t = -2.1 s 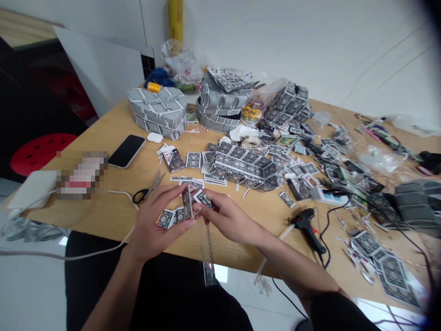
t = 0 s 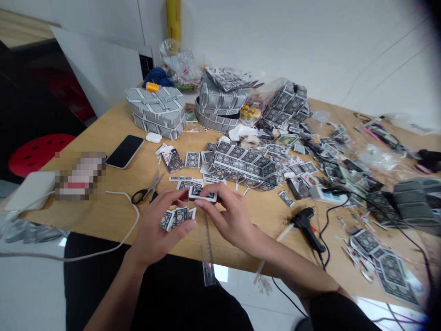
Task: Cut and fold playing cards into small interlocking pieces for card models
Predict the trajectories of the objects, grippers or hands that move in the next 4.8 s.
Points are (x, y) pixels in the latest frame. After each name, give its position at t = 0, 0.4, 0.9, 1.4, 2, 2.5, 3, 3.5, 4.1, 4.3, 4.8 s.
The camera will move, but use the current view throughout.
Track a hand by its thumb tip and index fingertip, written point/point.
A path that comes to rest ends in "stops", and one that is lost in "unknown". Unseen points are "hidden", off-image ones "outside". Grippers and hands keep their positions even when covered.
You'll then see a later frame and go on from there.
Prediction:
left hand: (191, 218)/(190, 193) (194, 219)/(190, 192) (198, 217)/(198, 205) (183, 202)/(194, 206) (184, 207)/(191, 201) (183, 207)/(188, 201) (184, 205)/(189, 200) (179, 202)/(183, 195) (196, 213)/(186, 186) (195, 215)/(185, 188) (191, 212)/(185, 189)
right hand: (196, 203)/(198, 195) (199, 200)/(199, 192) (198, 201)/(200, 196) (196, 210)/(182, 194) (198, 204)/(186, 196) (195, 205)/(186, 195) (196, 205)/(185, 197) (193, 203)/(189, 216) (192, 205)/(188, 192) (193, 209)/(190, 190) (193, 209)/(190, 188)

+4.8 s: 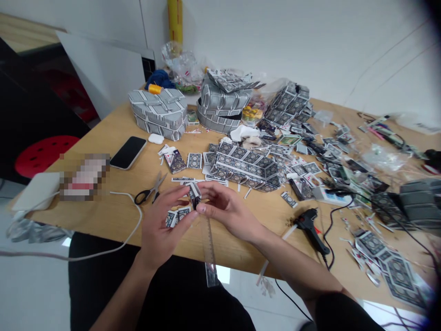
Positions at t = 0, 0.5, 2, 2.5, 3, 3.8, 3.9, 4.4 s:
folded black-and-white playing card piece: (194, 195) (190, 189) (189, 199) (192, 207) (196, 205) (198, 200) (199, 201) (202, 207)
left hand: (194, 213)/(188, 190) (183, 209)/(178, 187) (185, 213)/(190, 190) (183, 212)/(194, 195) (185, 209)/(190, 198) (189, 210)/(185, 199) (190, 212)/(187, 201) (192, 216)/(194, 207)
right hand: (196, 209)/(192, 189) (198, 204)/(194, 183) (200, 203)/(189, 195) (195, 208)/(198, 216) (199, 206)/(196, 197) (203, 199)/(196, 188) (205, 200)/(195, 189) (205, 211)/(188, 195)

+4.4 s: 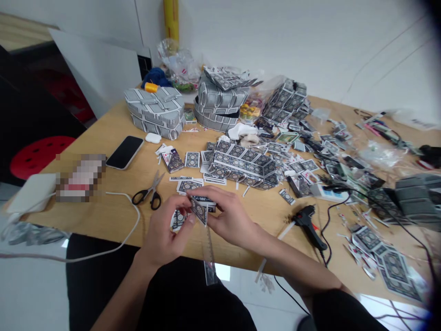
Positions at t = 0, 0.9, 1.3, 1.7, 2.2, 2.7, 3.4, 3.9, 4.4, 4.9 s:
folded black-and-white playing card piece: (200, 206) (196, 205) (194, 200) (197, 200) (197, 200) (198, 199) (199, 200) (199, 202) (193, 200) (189, 198)
left hand: (190, 215)/(191, 206) (199, 213)/(191, 204) (195, 209)/(192, 198) (200, 213)/(189, 191) (198, 212)/(185, 194) (191, 208)/(187, 195) (192, 209)/(188, 200) (195, 208)/(189, 197) (181, 203)/(180, 192) (196, 210)/(183, 193)
right hand: (203, 210)/(185, 194) (195, 228)/(180, 186) (198, 200)/(184, 186) (197, 193)/(192, 189) (196, 193)/(191, 188) (197, 192)/(193, 187) (196, 194)/(194, 190) (195, 194)/(195, 192) (193, 213)/(183, 193) (192, 218)/(183, 187)

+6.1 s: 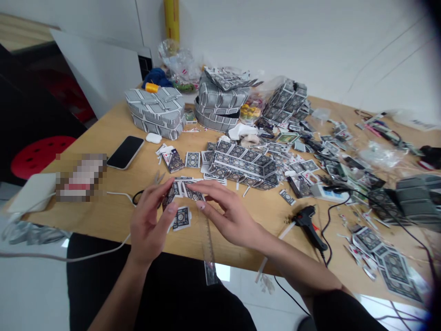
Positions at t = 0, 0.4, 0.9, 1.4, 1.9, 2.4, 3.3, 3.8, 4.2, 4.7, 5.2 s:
folded black-and-white playing card piece: (183, 190) (182, 192) (183, 193) (187, 194) (189, 196) (190, 200) (195, 203) (196, 204) (201, 202) (198, 203) (195, 203)
left hand: (175, 203)/(172, 180) (173, 203)/(174, 182) (178, 205)/(175, 185) (179, 205)/(183, 187) (183, 204)/(189, 193) (189, 205)/(194, 201) (196, 213)/(194, 194) (197, 214)/(194, 194) (197, 212)/(195, 194) (194, 211)/(189, 191) (196, 212)/(189, 192)
right hand: (198, 205)/(186, 188) (198, 205)/(184, 189) (196, 208)/(183, 193) (198, 201)/(187, 191) (199, 198)/(193, 188) (199, 198)/(196, 196) (199, 193)/(197, 195) (200, 193)/(196, 195) (197, 197)/(197, 190) (195, 199)/(202, 194) (197, 195)/(199, 193)

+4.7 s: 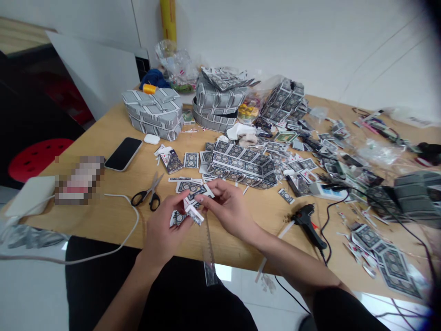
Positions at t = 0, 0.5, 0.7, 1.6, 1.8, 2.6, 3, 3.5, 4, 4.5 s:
folded black-and-white playing card piece: (196, 203) (193, 203) (194, 203) (189, 208) (189, 208) (189, 210) (191, 214) (185, 208) (183, 212) (184, 218)
left hand: (193, 211)/(187, 192) (195, 212)/(187, 193) (195, 212)/(186, 193) (184, 202)/(176, 190) (185, 201)/(182, 197) (186, 206)/(184, 213) (188, 212)/(184, 220) (197, 219)/(191, 222) (201, 222)/(193, 223) (196, 226)/(192, 226)
right hand: (193, 199)/(200, 194) (194, 196)/(197, 194) (195, 195)/(199, 196) (188, 216)/(194, 221) (188, 215)/(195, 219) (187, 212)/(197, 220) (188, 210)/(201, 216) (191, 203)/(204, 218) (190, 206)/(205, 219) (189, 211)/(203, 224)

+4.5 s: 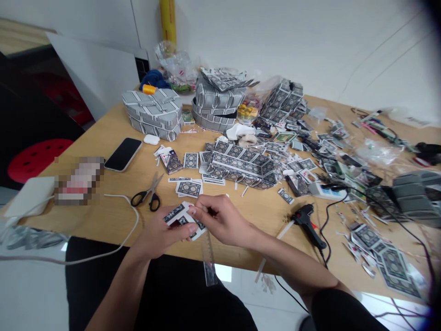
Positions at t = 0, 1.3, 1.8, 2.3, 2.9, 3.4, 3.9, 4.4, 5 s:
folded black-and-white playing card piece: (183, 218) (181, 214) (180, 213) (179, 214) (181, 216) (191, 210) stops
left hand: (195, 226)/(192, 226) (198, 221)/(192, 222) (196, 225)/(190, 235) (195, 229)/(190, 238) (199, 228)/(193, 229) (202, 219)/(197, 222) (198, 220)/(194, 230) (199, 219)/(192, 229) (191, 208)/(194, 223)
right hand: (188, 211)/(203, 224) (188, 213)/(203, 229) (190, 212)/(198, 231) (190, 215)/(198, 233) (185, 223)/(203, 221) (187, 212)/(200, 214) (190, 216)/(198, 215) (190, 210)/(203, 214) (194, 202)/(202, 215)

